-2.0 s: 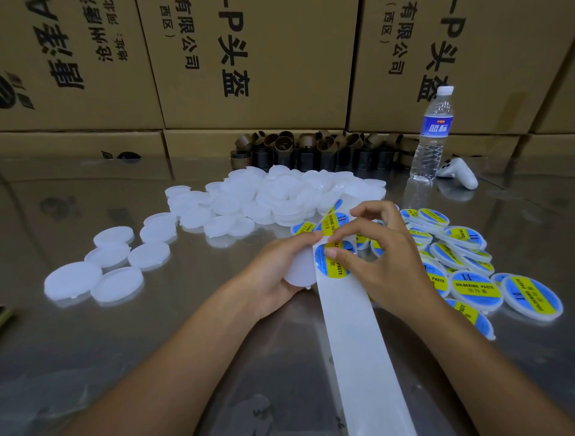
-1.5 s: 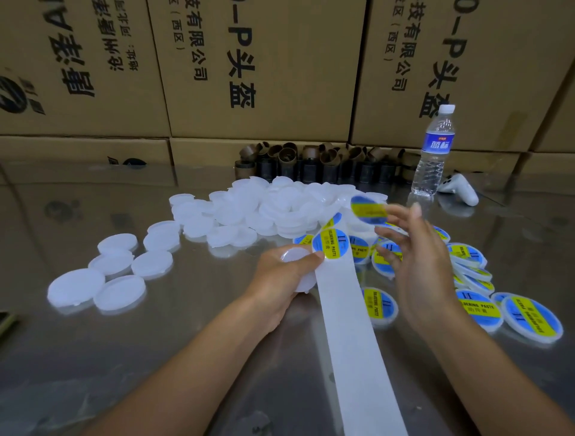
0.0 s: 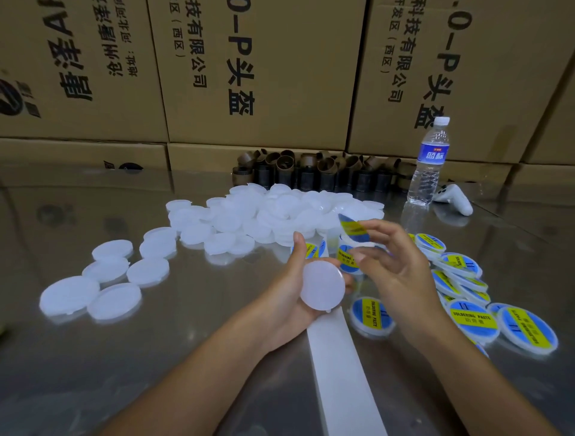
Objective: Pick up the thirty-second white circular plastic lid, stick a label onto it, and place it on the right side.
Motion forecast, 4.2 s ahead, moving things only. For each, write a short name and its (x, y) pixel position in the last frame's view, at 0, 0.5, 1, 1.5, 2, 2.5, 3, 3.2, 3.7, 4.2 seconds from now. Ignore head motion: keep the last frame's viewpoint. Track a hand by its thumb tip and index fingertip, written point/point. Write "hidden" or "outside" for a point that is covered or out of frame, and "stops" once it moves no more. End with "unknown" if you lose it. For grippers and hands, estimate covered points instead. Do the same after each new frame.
white round plastic lid: (322, 285) (323, 290) (322, 292) (322, 296) (321, 297) (324, 292) (326, 294) (325, 294) (327, 293) (325, 273)
blue and yellow round label: (355, 228) (336, 264) (331, 281) (325, 294) (323, 295) (326, 291) (327, 293) (327, 293) (327, 292) (325, 273)
left hand: (300, 230)/(343, 269) (301, 235)/(352, 259) (301, 240)/(350, 263) (297, 235)/(357, 271) (297, 234)/(358, 270) (295, 234)/(353, 267) (302, 234)/(353, 262) (300, 233)/(355, 263) (325, 243)/(356, 263) (325, 248)/(345, 255)
right hand: (352, 254)/(353, 228) (346, 257)/(333, 245) (332, 268)/(314, 265) (326, 279)/(307, 288) (327, 286)/(304, 291) (325, 285)/(301, 274) (323, 287)/(304, 275) (319, 285)/(296, 271) (320, 281)/(329, 222) (333, 257)/(334, 261)

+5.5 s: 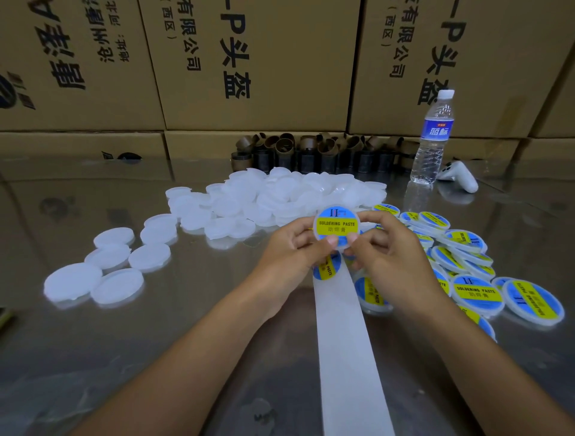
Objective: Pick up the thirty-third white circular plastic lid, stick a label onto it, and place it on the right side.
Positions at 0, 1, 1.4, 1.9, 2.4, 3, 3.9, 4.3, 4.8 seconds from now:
white round plastic lid: (220, 227) (226, 232) (228, 234) (233, 232) (338, 235) (357, 236) (329, 226) (311, 226) (291, 241)
blue and yellow round label: (327, 265) (327, 265) (327, 265) (327, 265) (327, 265) (327, 265) (327, 265) (327, 265) (339, 248)
long white label backing strip: (346, 346) (346, 346) (346, 346) (346, 346) (346, 346) (346, 346) (346, 346) (346, 346) (352, 329)
left hand: (336, 237)/(333, 222) (227, 239)/(221, 229) (236, 234)/(227, 231) (243, 234)/(227, 227) (344, 263)/(333, 212) (327, 232)/(329, 223) (327, 219)/(344, 215) (317, 213)/(321, 191) (301, 225)/(306, 215)
right hand: (345, 232)/(347, 220) (394, 228)/(399, 206) (393, 229)/(396, 210) (389, 226)/(392, 210) (360, 218)/(357, 210) (347, 237)/(351, 210) (344, 237)/(339, 237) (354, 230)/(356, 230) (344, 248)/(348, 225)

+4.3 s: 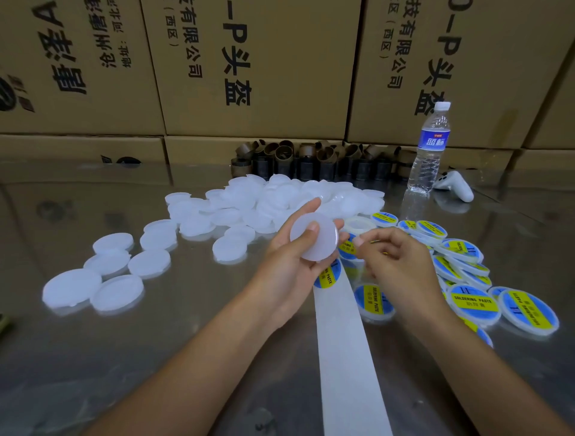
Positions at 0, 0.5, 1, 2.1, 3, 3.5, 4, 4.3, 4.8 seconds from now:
white round plastic lid: (314, 236) (292, 250) (306, 268) (304, 268) (313, 255) (322, 263) (328, 272) stops
blue and yellow round label: (327, 274) (339, 256) (336, 253) (334, 271) (362, 203) (352, 223) (333, 271) stops
left hand: (318, 222)/(322, 200) (301, 234)/(307, 223) (331, 248)/(333, 245) (326, 246)/(331, 249) (300, 215)/(328, 231) (308, 218)/(335, 240) (312, 222)/(354, 248) (312, 221)/(354, 247) (314, 223)/(358, 255)
right hand: (354, 239)/(356, 239) (344, 256)/(348, 234) (342, 250)/(345, 235) (328, 270)/(342, 271) (360, 226)/(367, 207) (354, 234)/(363, 210) (339, 254)/(315, 252) (330, 261)/(311, 255) (327, 266)/(311, 256)

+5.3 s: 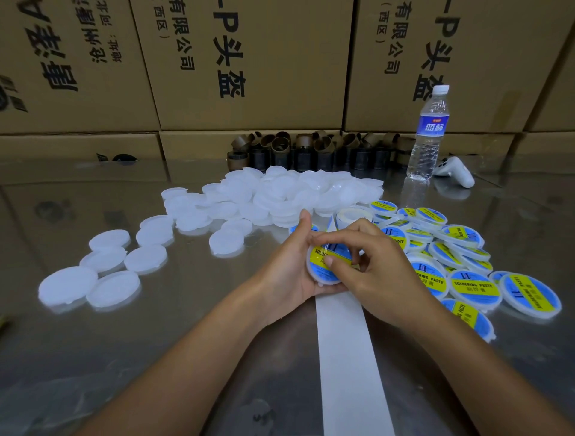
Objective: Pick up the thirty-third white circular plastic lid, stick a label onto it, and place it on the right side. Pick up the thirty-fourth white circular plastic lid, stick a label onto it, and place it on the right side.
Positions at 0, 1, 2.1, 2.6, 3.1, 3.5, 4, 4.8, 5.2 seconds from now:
white round plastic lid: (329, 263) (322, 246) (333, 229) (332, 227) (418, 219) (432, 232) stops
white round plastic lid: (226, 241) (226, 241) (226, 241) (226, 241) (226, 241) (224, 238) (263, 219) (318, 238) (306, 247)
blue and yellow round label: (330, 262) (324, 246) (334, 228) (334, 226) (419, 218) hidden hidden hidden hidden
left hand: (306, 210)/(357, 236) (322, 224)/(342, 224) (330, 237)/(334, 229) (331, 234)/(333, 225) (265, 224)/(266, 215) (246, 240)/(231, 214) (283, 230)/(266, 192) (337, 225)/(316, 192) (314, 223)/(326, 220)
right hand: (323, 254)/(306, 235) (334, 230)/(338, 224) (334, 234)/(337, 230) (336, 237)/(339, 211) (415, 219)/(426, 214) (413, 221)/(442, 218) (390, 223)/(390, 209) (337, 232)/(336, 232) (329, 237)/(333, 241)

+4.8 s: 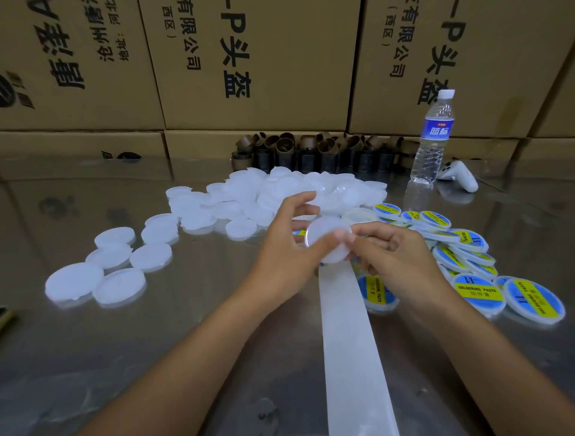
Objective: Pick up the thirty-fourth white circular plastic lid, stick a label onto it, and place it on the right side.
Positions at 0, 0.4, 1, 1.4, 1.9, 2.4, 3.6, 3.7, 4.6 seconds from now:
white round plastic lid: (328, 239) (315, 248) (296, 248) (307, 260) (299, 249) (301, 249) (296, 266) (294, 266) (321, 266)
blue and yellow round label: hidden hidden (349, 216) (370, 222) (333, 240) (335, 245) (336, 268) (339, 260) (368, 201)
long white label backing strip: (349, 342) (349, 342) (365, 324) (364, 323) (317, 325) (316, 327) (319, 333) (323, 333) (335, 348)
left hand: (343, 227)/(322, 193) (320, 224)/(331, 222) (303, 226)/(309, 218) (312, 225)/(326, 234) (331, 239)/(332, 242) (334, 245)/(340, 237) (321, 236)/(322, 247) (318, 234)/(318, 244) (307, 212)/(335, 240)
right hand: (342, 234)/(341, 234) (334, 238)/(338, 242) (354, 226)/(350, 206) (374, 230)/(395, 226) (343, 240)/(377, 244) (342, 242)/(345, 213) (352, 225)/(339, 262) (384, 203)/(354, 242) (365, 217)/(374, 196)

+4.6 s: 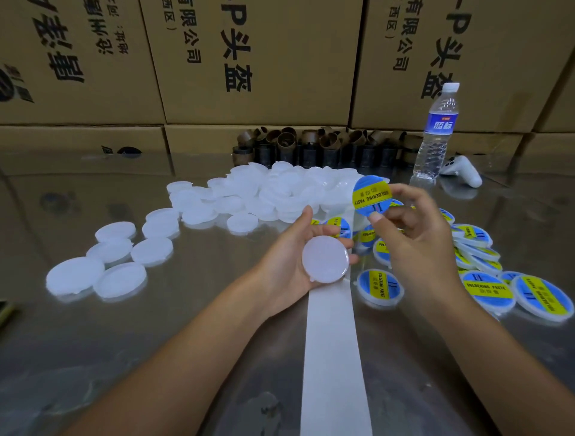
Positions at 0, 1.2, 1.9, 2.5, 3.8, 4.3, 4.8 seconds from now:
white round plastic lid: (325, 259) (330, 268) (331, 269) (336, 266) (337, 236) (336, 228) (347, 222)
blue and yellow round label: (372, 195) (332, 267) (331, 269) (336, 266) (337, 236) (336, 227) (347, 221)
left hand: (310, 206)/(338, 234) (312, 211)/(353, 243) (314, 212)/(355, 243) (329, 279)/(363, 252) (334, 222)/(336, 233) (338, 235)/(334, 226) (337, 238)/(334, 220)
right hand: (369, 211)/(378, 189) (330, 254)/(312, 245) (330, 258)/(311, 242) (332, 253)/(313, 231) (340, 231)/(341, 229) (340, 234)/(344, 216) (353, 224)/(353, 201)

